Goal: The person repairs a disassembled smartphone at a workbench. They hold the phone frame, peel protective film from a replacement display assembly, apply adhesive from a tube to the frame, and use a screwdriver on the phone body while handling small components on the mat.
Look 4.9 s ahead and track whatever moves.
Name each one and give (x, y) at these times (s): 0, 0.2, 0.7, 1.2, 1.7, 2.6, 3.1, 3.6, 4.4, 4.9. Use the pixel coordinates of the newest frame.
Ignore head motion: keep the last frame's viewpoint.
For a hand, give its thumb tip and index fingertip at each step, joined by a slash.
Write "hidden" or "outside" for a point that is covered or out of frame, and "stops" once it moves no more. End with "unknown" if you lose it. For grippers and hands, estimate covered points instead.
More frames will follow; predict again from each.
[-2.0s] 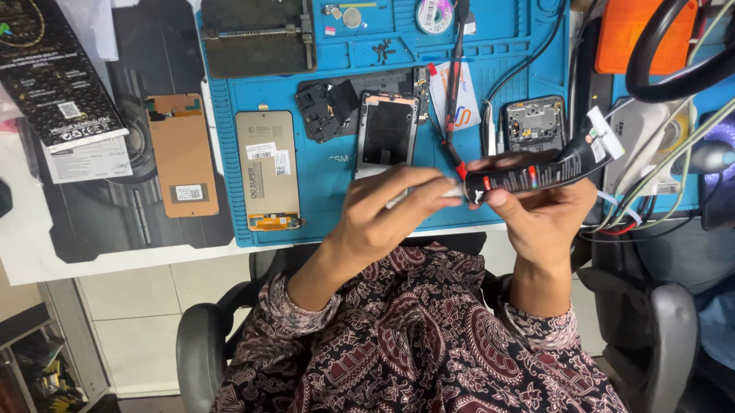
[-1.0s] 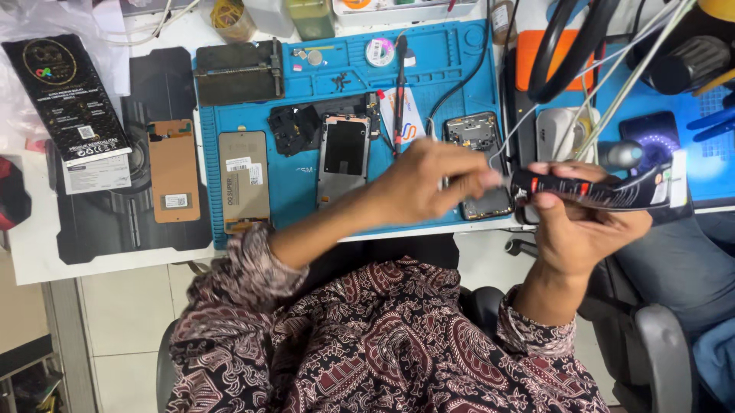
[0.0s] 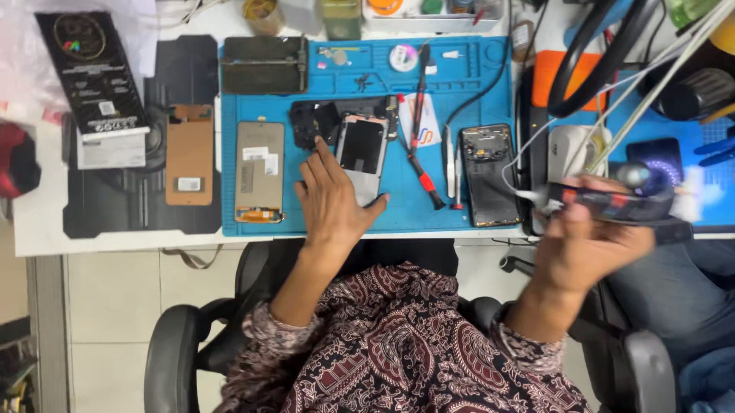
black adhesive tube: (609, 203) (500, 178) (426, 125) (452, 169) (423, 185) (403, 192) (390, 210) (389, 212) (389, 210) (388, 206)
silver and black phone frame: (362, 158) (363, 162) (364, 153) (365, 144) (349, 154) (353, 166) (366, 178) stops
left hand: (385, 197)/(317, 138) (367, 201)/(308, 143) (324, 195)/(270, 127) (290, 184)/(169, 59) (147, 188)/(215, 62) (180, 167)/(219, 87) (177, 161)/(220, 87) (168, 160)/(215, 84) (174, 161)/(219, 86) (166, 157)/(211, 83)
right hand: (575, 207)/(596, 194) (471, 184)/(482, 173) (442, 129)/(418, 123) (475, 161)/(446, 160) (443, 183)/(419, 178) (371, 192)/(402, 171) (360, 197)/(384, 186) (355, 198)/(380, 188) (360, 196)/(382, 186) (359, 197)/(381, 182)

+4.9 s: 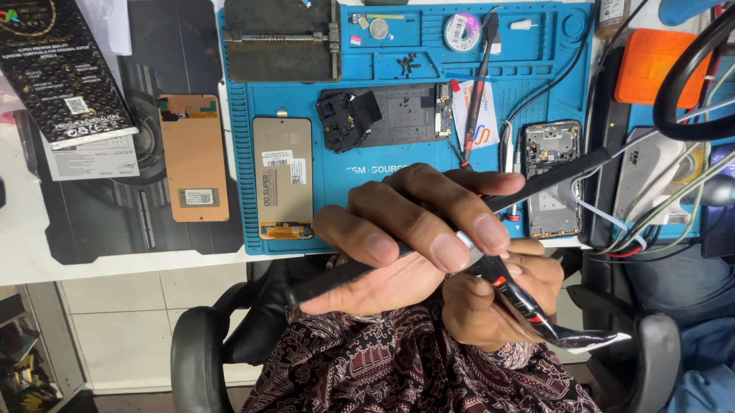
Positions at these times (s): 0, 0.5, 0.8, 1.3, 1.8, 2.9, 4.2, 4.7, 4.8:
black adhesive tube: (525, 305) (525, 303) (523, 305) (523, 305) (516, 309) (507, 310) (589, 236) stops
silver and black phone frame: (450, 225) (448, 223) (449, 225) (448, 225) (446, 224) (446, 221) (356, 206) stops
left hand: (280, 298)/(383, 248) (286, 293)/(384, 249) (289, 291)/(385, 250) (290, 299)/(383, 250) (294, 299)/(386, 244) (289, 296)/(384, 240) (234, 307)/(292, 193) (239, 307)/(296, 177) (241, 306)/(297, 176)
right hand: (476, 280)/(514, 272) (477, 279)/(516, 270) (475, 281)/(510, 272) (478, 274)/(513, 268) (471, 282)/(508, 272) (462, 283)/(495, 274) (578, 250)/(557, 215) (585, 250)/(555, 223) (588, 252)/(556, 224)

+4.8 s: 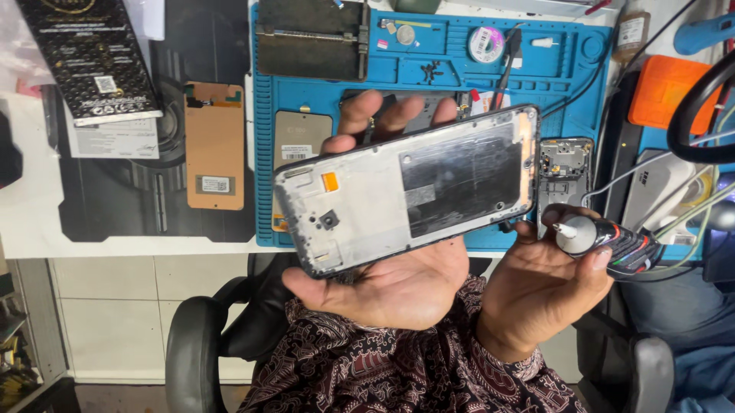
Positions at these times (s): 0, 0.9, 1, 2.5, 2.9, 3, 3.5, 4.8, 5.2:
black adhesive tube: (612, 241) (625, 235) (626, 235) (544, 91) (516, 102) stops
silver and black phone frame: (408, 192) (426, 186) (427, 186) (367, 190) (387, 193) (393, 194) (502, 195) (515, 190) (516, 191)
small white tube cap: (542, 42) (542, 42) (542, 42) (542, 42) (537, 51) (534, 50) (584, 134) (584, 160) (584, 159)
left hand: (281, 283)/(350, 157) (286, 269)/(376, 169) (288, 269)/(375, 167) (261, 166)/(372, 137) (288, 159)/(398, 138) (300, 149)/(412, 138) (454, 116)/(543, 131) (475, 119)/(555, 120) (476, 120)/(555, 119)
right hand: (611, 257)/(579, 229) (623, 258)/(589, 229) (626, 257)/(590, 232) (548, 109)/(564, 92) (549, 76)/(549, 61) (548, 60)/(541, 50) (586, 140)/(591, 127) (592, 167)/(600, 157) (592, 167)/(598, 157)

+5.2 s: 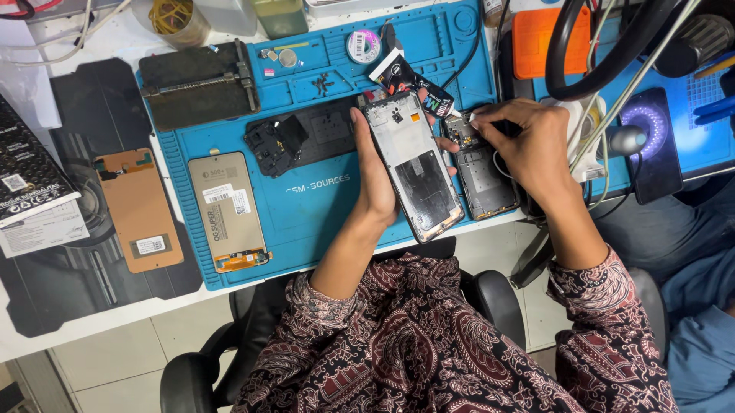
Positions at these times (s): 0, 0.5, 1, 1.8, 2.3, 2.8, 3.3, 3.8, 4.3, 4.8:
right hand: (481, 123)/(482, 113) (482, 124)/(482, 113) (483, 124)/(482, 114) (473, 129)/(477, 118) (469, 128)/(470, 119) (458, 126)/(463, 114) (456, 122)/(463, 112) (455, 117)/(458, 109) (455, 115)/(458, 109) (456, 116)/(454, 105)

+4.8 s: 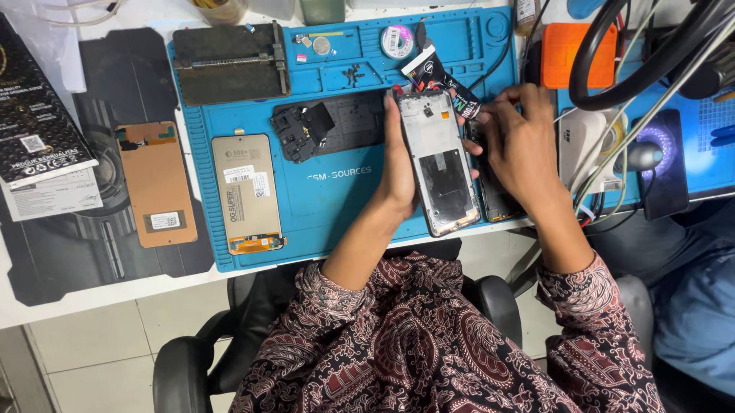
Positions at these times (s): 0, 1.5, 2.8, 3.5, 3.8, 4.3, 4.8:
silver and black phone frame: (439, 163) (367, 234) (379, 222) (374, 223) (375, 224) (376, 225) (381, 227)
left hand: (380, 98)/(456, 94) (271, 166)/(407, 158) (309, 176)/(396, 148) (284, 165)/(405, 149) (283, 162)/(409, 153) (285, 163)/(409, 150) (293, 166)/(417, 155)
right hand: (488, 119)/(488, 108) (461, 255)/(444, 178) (449, 268)/(426, 196) (441, 279)/(419, 194) (465, 284)/(436, 200) (467, 297)/(436, 207) (457, 282)/(434, 199)

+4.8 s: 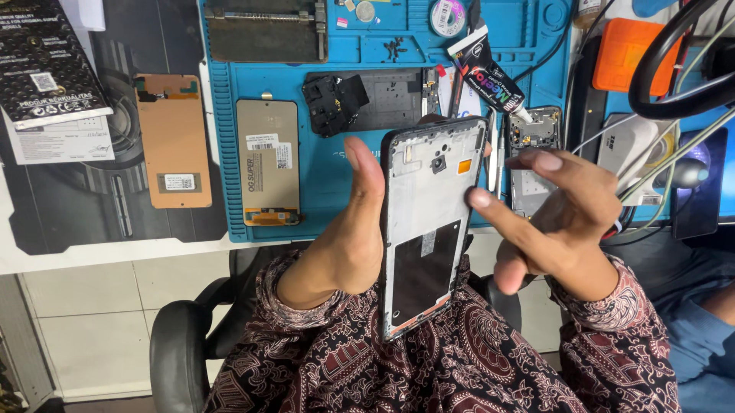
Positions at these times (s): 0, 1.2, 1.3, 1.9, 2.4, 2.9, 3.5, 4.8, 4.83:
silver and black phone frame: (428, 224) (416, 208) (414, 207) (423, 220) (424, 226) (427, 232) (418, 233) (423, 182) (425, 181)
left hand: (346, 147)/(473, 150) (317, 116)/(455, 134) (317, 118)/(455, 131) (331, 139)/(465, 150) (340, 159)/(476, 154) (340, 163)/(470, 163) (323, 149)/(470, 156) (341, 79)/(468, 108) (341, 79)/(469, 106)
right hand: (502, 290)/(482, 199) (509, 343)/(464, 235) (523, 354)/(471, 244) (491, 340)/(471, 231) (489, 309)/(475, 208) (519, 314)/(493, 212) (532, 332)/(499, 211) (491, 332)/(463, 237) (498, 338)/(465, 239)

